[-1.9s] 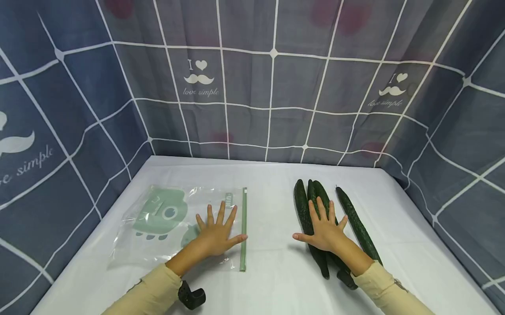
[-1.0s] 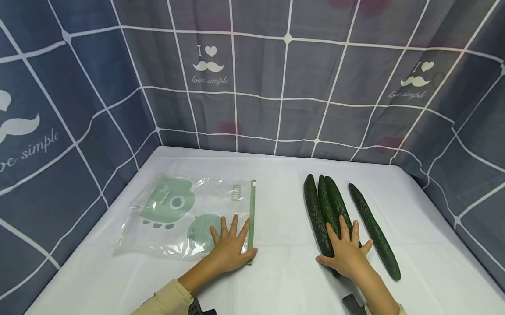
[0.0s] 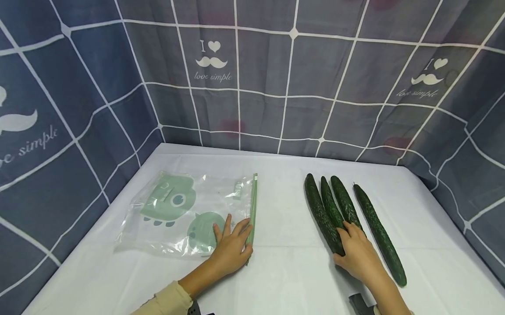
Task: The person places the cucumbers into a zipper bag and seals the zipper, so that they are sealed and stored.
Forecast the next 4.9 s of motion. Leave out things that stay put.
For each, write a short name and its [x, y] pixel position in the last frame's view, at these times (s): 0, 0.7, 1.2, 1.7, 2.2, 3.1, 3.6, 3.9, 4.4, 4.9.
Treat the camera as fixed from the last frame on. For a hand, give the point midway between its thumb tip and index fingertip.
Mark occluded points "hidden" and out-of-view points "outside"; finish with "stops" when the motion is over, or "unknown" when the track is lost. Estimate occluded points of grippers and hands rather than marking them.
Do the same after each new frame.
dark green cucumber: [324, 220] [335, 209] [336, 206] [319, 210] [308, 217] [279, 212] [252, 203] [241, 194] [231, 196] [226, 202]
right hand: [336, 244] [365, 228] [369, 221] [358, 223] [346, 225] [315, 218] [286, 205] [272, 198] [260, 199] [258, 210]

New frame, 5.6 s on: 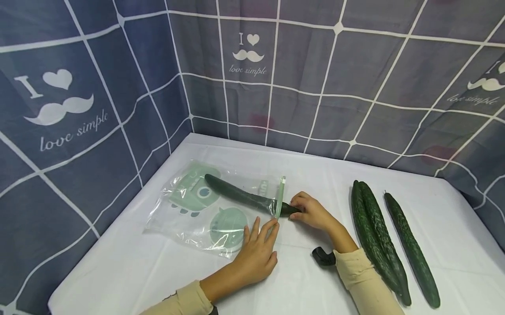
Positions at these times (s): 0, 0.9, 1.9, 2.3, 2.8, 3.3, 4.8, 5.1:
dark green cucumber: [251, 199] [239, 199] [240, 192] [236, 188] [234, 188] [234, 190] [232, 185] [232, 185]
left hand: [276, 241] [271, 237] [275, 240] [275, 240] [272, 241] [271, 243] [276, 251] [278, 249]
right hand: [289, 215] [279, 215] [280, 206] [275, 203] [274, 204] [278, 206] [287, 202] [301, 213]

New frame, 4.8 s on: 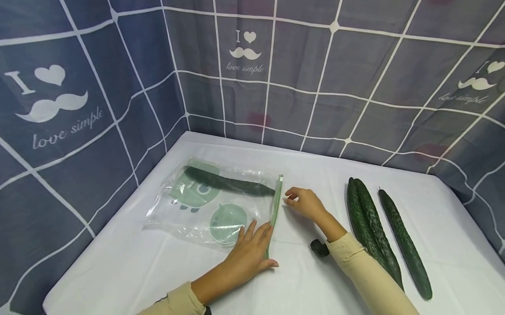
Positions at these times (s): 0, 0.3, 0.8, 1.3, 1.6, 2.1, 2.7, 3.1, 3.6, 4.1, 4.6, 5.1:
dark green cucumber: [364, 234] [364, 234] [364, 234] [364, 234] [364, 234] [361, 233] [362, 218] [347, 221] [333, 227] [316, 228] [279, 210] [252, 198]
right hand: [284, 200] [299, 211] [319, 231] [363, 242] [369, 255] [373, 262] [392, 240] [380, 239] [370, 243] [355, 241] [315, 215] [290, 202]

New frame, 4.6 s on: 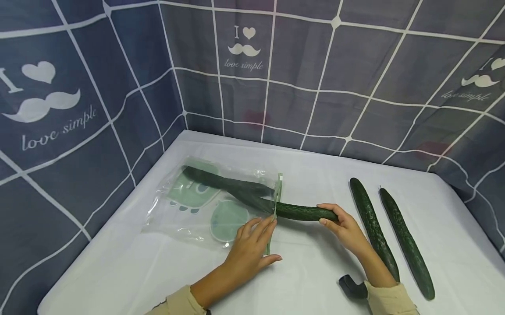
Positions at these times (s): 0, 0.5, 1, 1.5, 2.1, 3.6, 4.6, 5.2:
dark green cucumber: [281, 210] [254, 198] [240, 194] [239, 200] [242, 201] [224, 198] stops
right hand: [318, 216] [292, 202] [276, 199] [274, 204] [285, 208] [267, 207] [287, 216] [358, 239]

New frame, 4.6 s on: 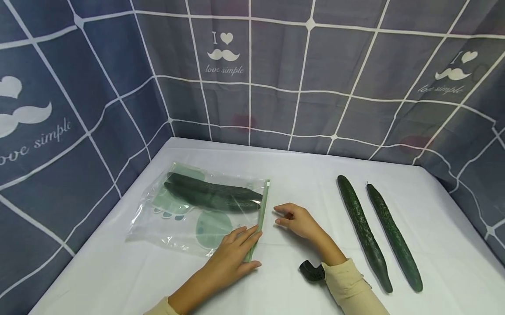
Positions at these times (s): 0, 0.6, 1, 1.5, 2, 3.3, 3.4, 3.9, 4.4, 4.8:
dark green cucumber: [365, 232] [365, 232] [365, 232] [365, 232] [366, 221] [338, 219] [333, 221] [313, 229] [283, 227] [256, 221]
left hand: [260, 251] [263, 244] [261, 248] [259, 248] [260, 246] [251, 241] stops
right hand: [273, 217] [343, 236] [370, 238] [370, 249] [380, 243] [374, 234] [370, 235] [352, 239] [321, 236] [292, 226]

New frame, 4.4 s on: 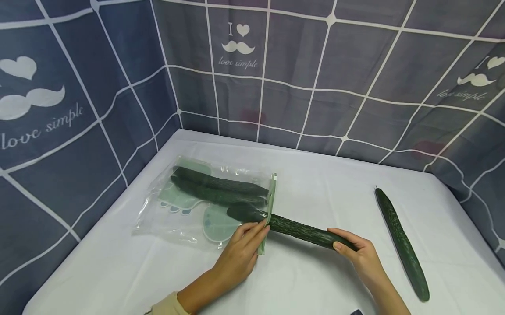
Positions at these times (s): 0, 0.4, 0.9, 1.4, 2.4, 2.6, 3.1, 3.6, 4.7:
dark green cucumber: [292, 227] [264, 220] [237, 209] [234, 212] [236, 217] [233, 215] [214, 209] stops
right hand: [330, 238] [301, 227] [272, 216] [265, 222] [284, 236] [280, 233] [267, 228] [263, 227] [318, 240]

